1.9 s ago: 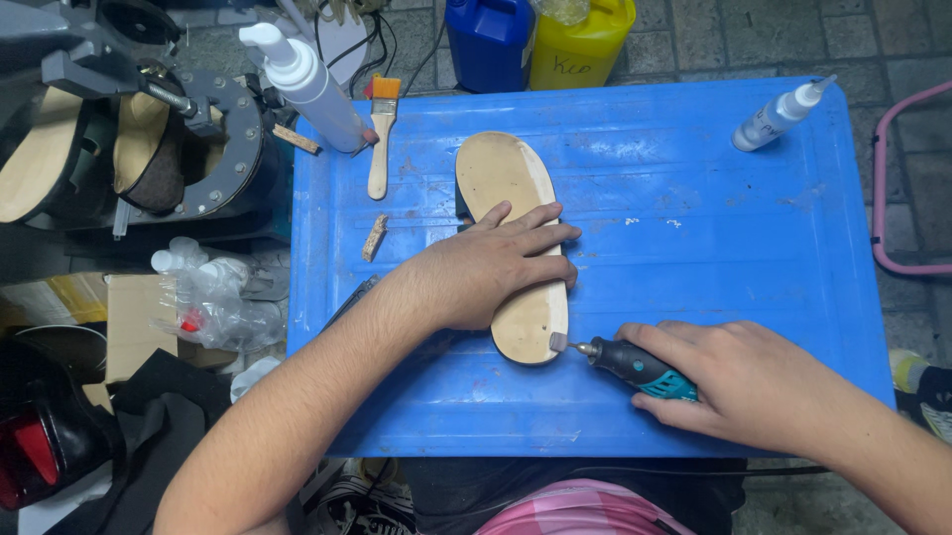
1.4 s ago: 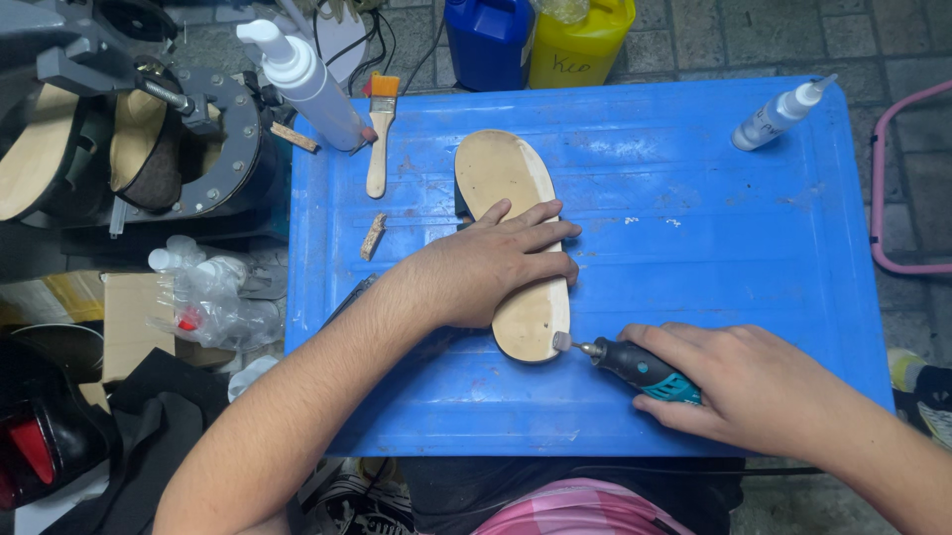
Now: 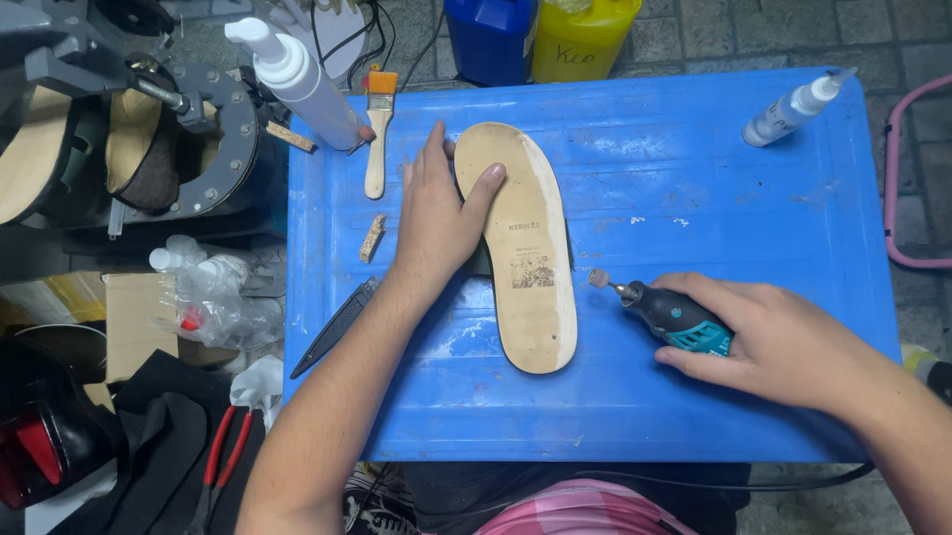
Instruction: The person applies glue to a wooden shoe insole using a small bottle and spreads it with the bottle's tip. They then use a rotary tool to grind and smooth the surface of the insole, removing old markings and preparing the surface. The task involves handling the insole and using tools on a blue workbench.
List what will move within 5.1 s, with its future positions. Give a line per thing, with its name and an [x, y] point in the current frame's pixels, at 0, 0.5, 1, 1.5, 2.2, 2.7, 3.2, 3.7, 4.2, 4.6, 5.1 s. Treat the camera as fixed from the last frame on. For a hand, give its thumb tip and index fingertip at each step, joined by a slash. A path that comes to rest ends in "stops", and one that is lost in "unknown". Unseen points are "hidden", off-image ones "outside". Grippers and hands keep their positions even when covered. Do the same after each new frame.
sandal with tan wooden insole: [524, 247] [511, 298] [509, 333] stops
black and teal rotary tool: [678, 320] [705, 291] [684, 285] [679, 289] [675, 318] [680, 298] [676, 327] [672, 316] [659, 292] [654, 315] [654, 298]
left hand: [497, 172]/[442, 125] [517, 211]/[545, 165] [558, 265]/[574, 236] [554, 267]/[572, 239] [553, 264]/[569, 237] [552, 266]/[568, 238] [551, 264]/[567, 236] [551, 261]/[565, 234] [546, 245]/[553, 223] stops
right hand: [651, 360]/[645, 283] [680, 333]/[676, 254] [680, 325]/[659, 249] [676, 327]/[654, 255] [676, 356]/[644, 284] [671, 341]/[649, 263] [678, 367]/[639, 295] [656, 354]/[641, 280] [640, 332]/[638, 255] [635, 354]/[625, 279] [637, 338]/[630, 264]

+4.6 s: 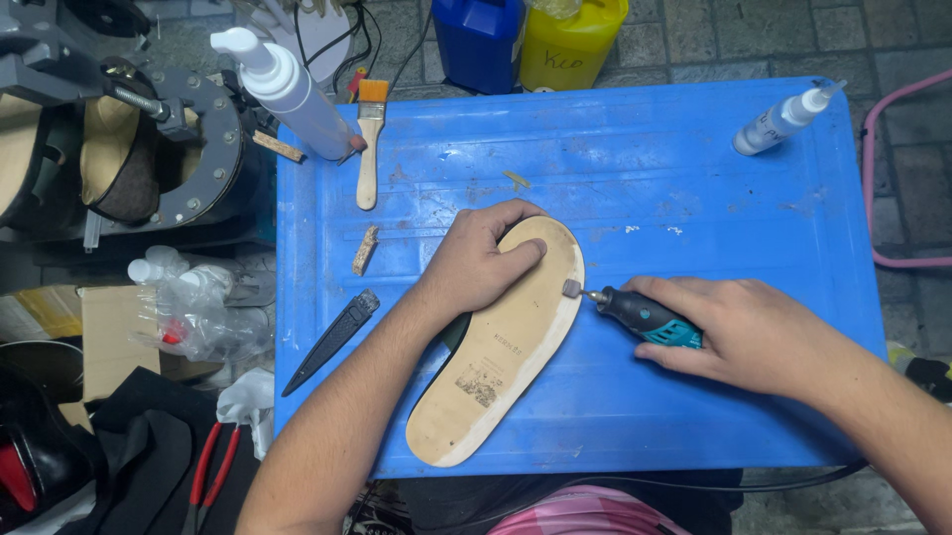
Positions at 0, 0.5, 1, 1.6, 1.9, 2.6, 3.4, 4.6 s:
sandal with tan wooden insole: [506, 339] [506, 339] [507, 338] [504, 338] [507, 337] [509, 312] stops
black and teal rotary tool: [650, 318] [650, 301] [654, 287] [641, 303] [646, 287] [628, 248] [616, 274] [618, 289]
left hand: [538, 247]/[546, 225] [536, 244]/[544, 224] [535, 239]/[542, 219] [533, 240]/[540, 220] [533, 239]/[540, 220] [505, 204]/[505, 186] stops
right hand: [631, 358]/[620, 282] [633, 341]/[625, 267] [631, 327]/[628, 252] [622, 344]/[613, 269] [626, 328]/[624, 253] [607, 286]/[605, 215] [599, 309]/[584, 241] [602, 327]/[593, 257]

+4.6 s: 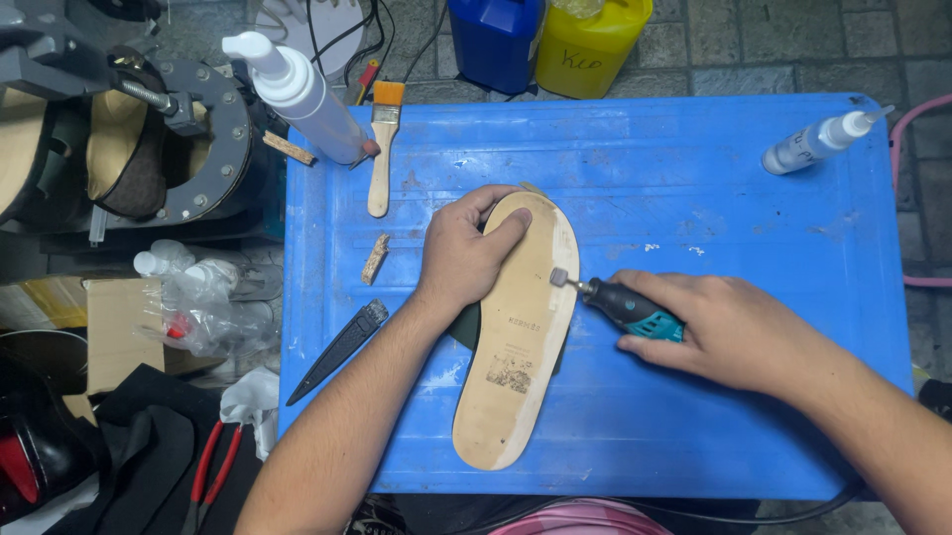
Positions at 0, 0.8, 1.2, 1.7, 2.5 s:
black and teal rotary tool: [634, 311] [627, 349] [631, 327] [633, 339] [628, 335]
right hand: [617, 349]/[609, 275] [622, 384]/[600, 316] [615, 366]/[604, 291] [616, 377]/[602, 303] [613, 375]/[599, 301]

